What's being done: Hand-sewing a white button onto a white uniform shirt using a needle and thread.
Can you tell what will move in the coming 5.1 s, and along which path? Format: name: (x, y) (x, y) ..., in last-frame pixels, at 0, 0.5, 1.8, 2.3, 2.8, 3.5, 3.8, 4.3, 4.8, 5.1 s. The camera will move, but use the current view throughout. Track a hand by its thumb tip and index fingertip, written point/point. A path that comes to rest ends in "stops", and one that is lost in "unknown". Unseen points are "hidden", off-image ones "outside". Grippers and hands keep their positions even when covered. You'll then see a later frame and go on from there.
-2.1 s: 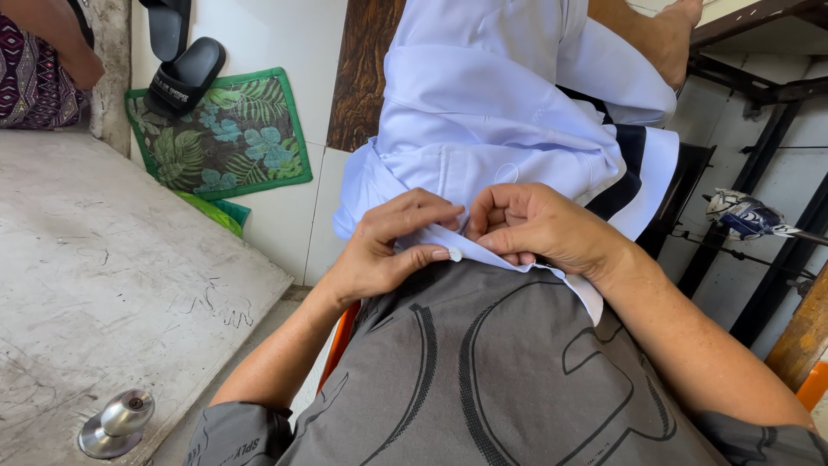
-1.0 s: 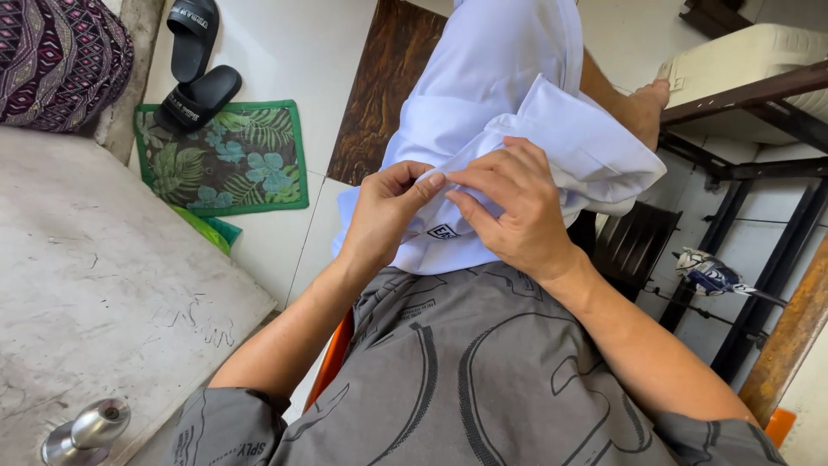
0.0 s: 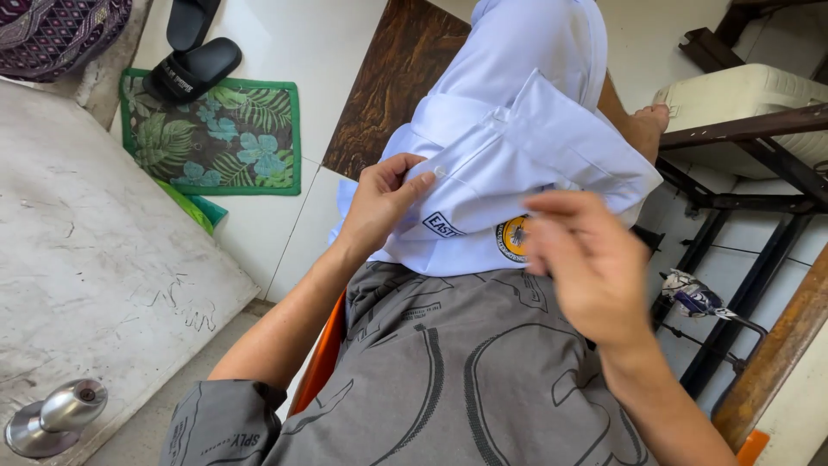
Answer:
white uniform shirt: (505, 149) (502, 139) (506, 141) (511, 142) (517, 139) (525, 167) (517, 175) (520, 162) (519, 200) (523, 204)
sewing needle with white thread: (524, 214) (451, 167) (445, 172) (442, 180) (472, 183) (695, 139) (767, 122) (488, 223) (497, 294) (497, 296)
small white button: (440, 171) (438, 156) (437, 159) hidden hidden (478, 219) (480, 223) hidden hidden hidden
left hand: (430, 176)/(434, 171) (430, 165)/(431, 159) (432, 164)/(428, 159) (435, 174)/(438, 172) (452, 204)/(463, 205) (470, 220)/(471, 216) (471, 226)/(473, 218) (464, 266)/(469, 267) (462, 304)/(472, 298) (463, 304)/(473, 298)
right hand: (546, 229)/(537, 200) (461, 180)/(455, 176) (460, 186)/(450, 182) (456, 186)/(450, 186) (484, 185)/(481, 186) (766, 80)/(749, 89) (824, 101)/(810, 116) (506, 227)/(489, 223) (518, 304)/(505, 295) (518, 307)/(505, 297)

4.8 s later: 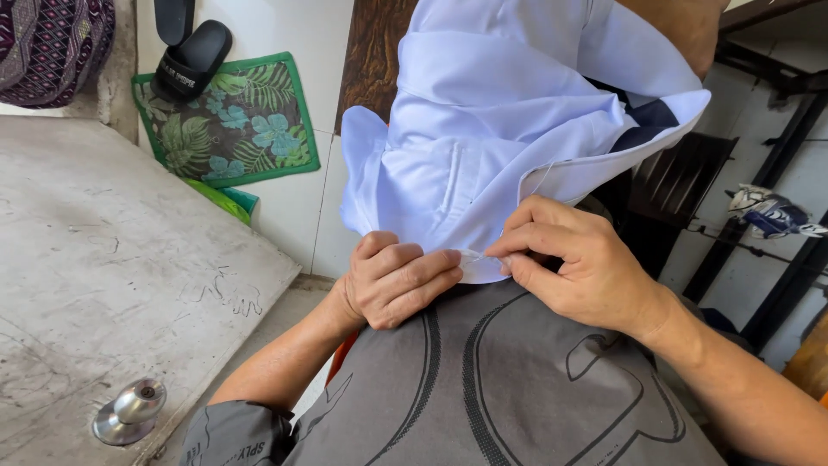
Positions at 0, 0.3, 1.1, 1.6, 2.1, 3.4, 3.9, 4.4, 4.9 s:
white uniform shirt: (492, 142) (498, 146) (499, 134) (486, 128) (489, 129) (470, 93) (469, 61) (454, 59) (448, 85)
sewing needle with white thread: (484, 256) (485, 258) (476, 246) (476, 239) (481, 239) hidden (402, 123) (422, 119) hidden
small white button: hidden hidden (457, 253) (456, 251) (465, 253) (409, 139) (412, 121) (429, 120) (427, 122)
left hand: (448, 274)/(458, 264) (450, 273)/(459, 265) (446, 239)/(453, 234) (457, 252)/(460, 245) (466, 252)/(471, 242) (409, 149)/(400, 105) (421, 132)/(410, 116) (422, 132)/(423, 127) (414, 128)/(420, 123)
right hand: (511, 262)/(492, 256) (512, 265)/(493, 258) (493, 240)/(486, 246) (486, 239)/(483, 242) (490, 246)/(488, 246) (583, 114)/(565, 74) (412, 128)/(399, 121) (429, 107)/(425, 118) unknown

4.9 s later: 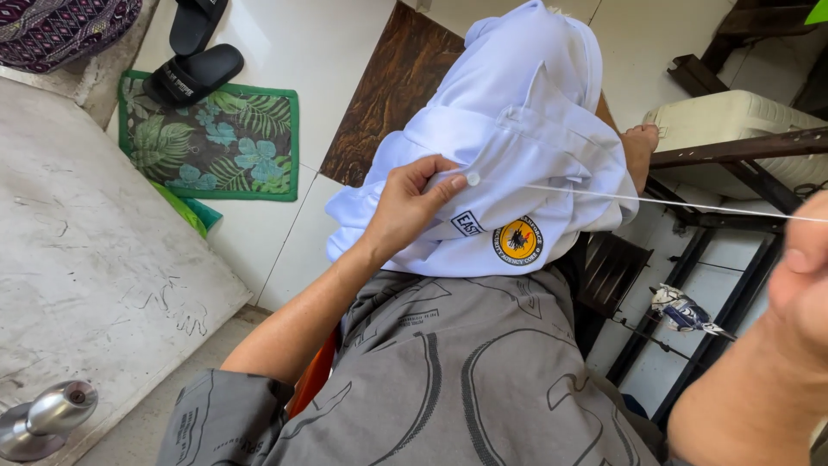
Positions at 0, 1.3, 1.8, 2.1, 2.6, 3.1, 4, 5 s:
white uniform shirt: (498, 155) (511, 145) (523, 152) (535, 145) (545, 160) (536, 198) (550, 200) (563, 221)
sewing needle with white thread: hidden (468, 176) (467, 178) (476, 178) (506, 229) (757, 195) (521, 288) (520, 310)
small white button: (472, 179) (456, 172) hidden hidden hidden (498, 258) hidden hidden
left hand: (461, 181)/(464, 178) (456, 180)/(448, 167) (450, 175)/(456, 172) (459, 185)/(470, 190) (504, 225)/(511, 232) (488, 262)/(486, 255) (497, 301)/(504, 298) (497, 311)/(505, 311)

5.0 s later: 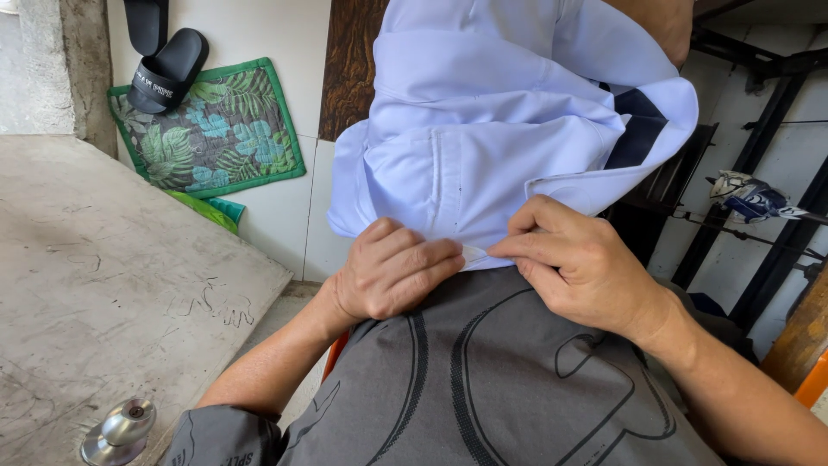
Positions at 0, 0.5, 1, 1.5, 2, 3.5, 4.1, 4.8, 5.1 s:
white uniform shirt: (498, 136) (486, 128) (481, 128) (486, 119) (462, 76) (448, 68) (446, 63) stops
sewing needle with white thread: (484, 254) (483, 234) (482, 234) (476, 227) hidden (602, 89) (393, 130) (401, 126) (402, 123)
small white button: hidden (466, 249) (465, 250) (472, 245) (438, 138) (393, 116) (393, 121) (389, 116) (388, 112)
left hand: (445, 268)/(462, 262) (456, 240)/(466, 244) (468, 254)/(468, 242) (468, 250)/(473, 237) (427, 152)/(412, 105) (380, 121)/(389, 117) (394, 132)/(385, 123) (386, 122)/(380, 114) (383, 120)/(379, 113)
right hand: (516, 240)/(498, 258) (499, 237)/(492, 245) (497, 238)/(492, 242) (491, 237)/(482, 237) (519, 124)/(501, 94) (693, 34)/(695, 22) (416, 136)/(401, 134) (423, 140)/(411, 136) (423, 139)/(412, 133)

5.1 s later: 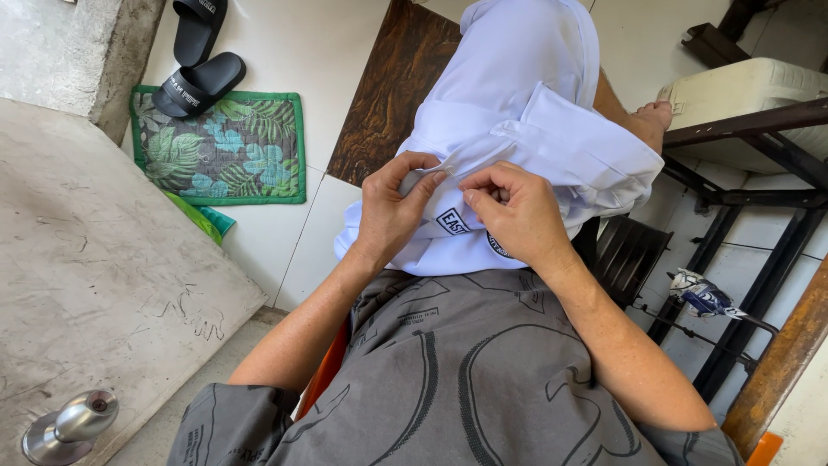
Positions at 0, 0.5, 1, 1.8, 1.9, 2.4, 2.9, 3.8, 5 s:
white uniform shirt: (505, 142) (506, 145) (515, 143) (498, 168) (507, 165) (513, 179) (513, 184) (545, 204) (515, 153)
sewing needle with white thread: (457, 181) (455, 181) (450, 180) (596, 153) (651, 160) (572, 222) (502, 278) (512, 305) (480, 217)
small white button: (449, 170) hidden hidden hidden hidden (490, 262) hidden hidden hidden
left hand: (443, 175)/(441, 168) (443, 180)/(443, 172) (437, 182)/(451, 182) (480, 237)/(482, 233) (475, 241)/(478, 237) (477, 266)/(479, 255) (467, 295)/(476, 295) (479, 310)/(490, 312) (469, 216)/(468, 218)
right hand: (471, 198)/(464, 191) (474, 195)/(464, 191) (462, 186)/(456, 178) (621, 141)/(607, 146) (729, 103)/(711, 109) (680, 94)/(691, 69) (519, 274)/(505, 276) (536, 302)/(524, 314) (487, 216)/(483, 215)

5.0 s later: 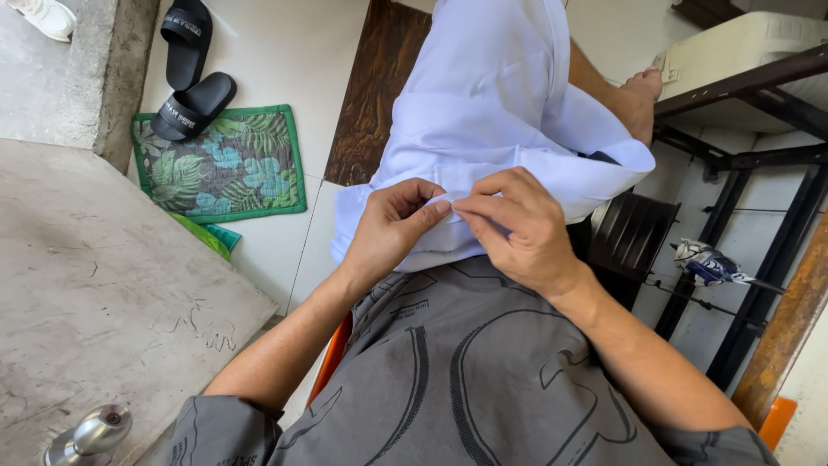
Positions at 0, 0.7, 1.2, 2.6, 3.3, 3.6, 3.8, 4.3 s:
white uniform shirt: (485, 136) (485, 150) (486, 152) (486, 136) (496, 119) (567, 138) (516, 135) (483, 130)
sewing needle with white thread: (453, 205) (710, 274) (678, 219) (459, 196) (641, 97) outside (622, 181) (489, 60)
small white button: hidden (454, 201) (447, 199) (452, 196) (470, 102) (477, 62) (482, 36) hidden
left hand: (446, 205)/(446, 207) (441, 210)/(455, 197) (449, 210)/(445, 204) (453, 194)/(448, 192) (483, 185)/(495, 161) (630, 14)/outside (463, 69)/(465, 21) (476, 84)/outside
right hand: (460, 203)/(456, 202) (813, 266)/(776, 308) (736, 225)/(738, 191) (471, 208)/(471, 189) (651, 92)/(645, 75) outside (658, 153)/(657, 147) (492, 56)/(492, 53)

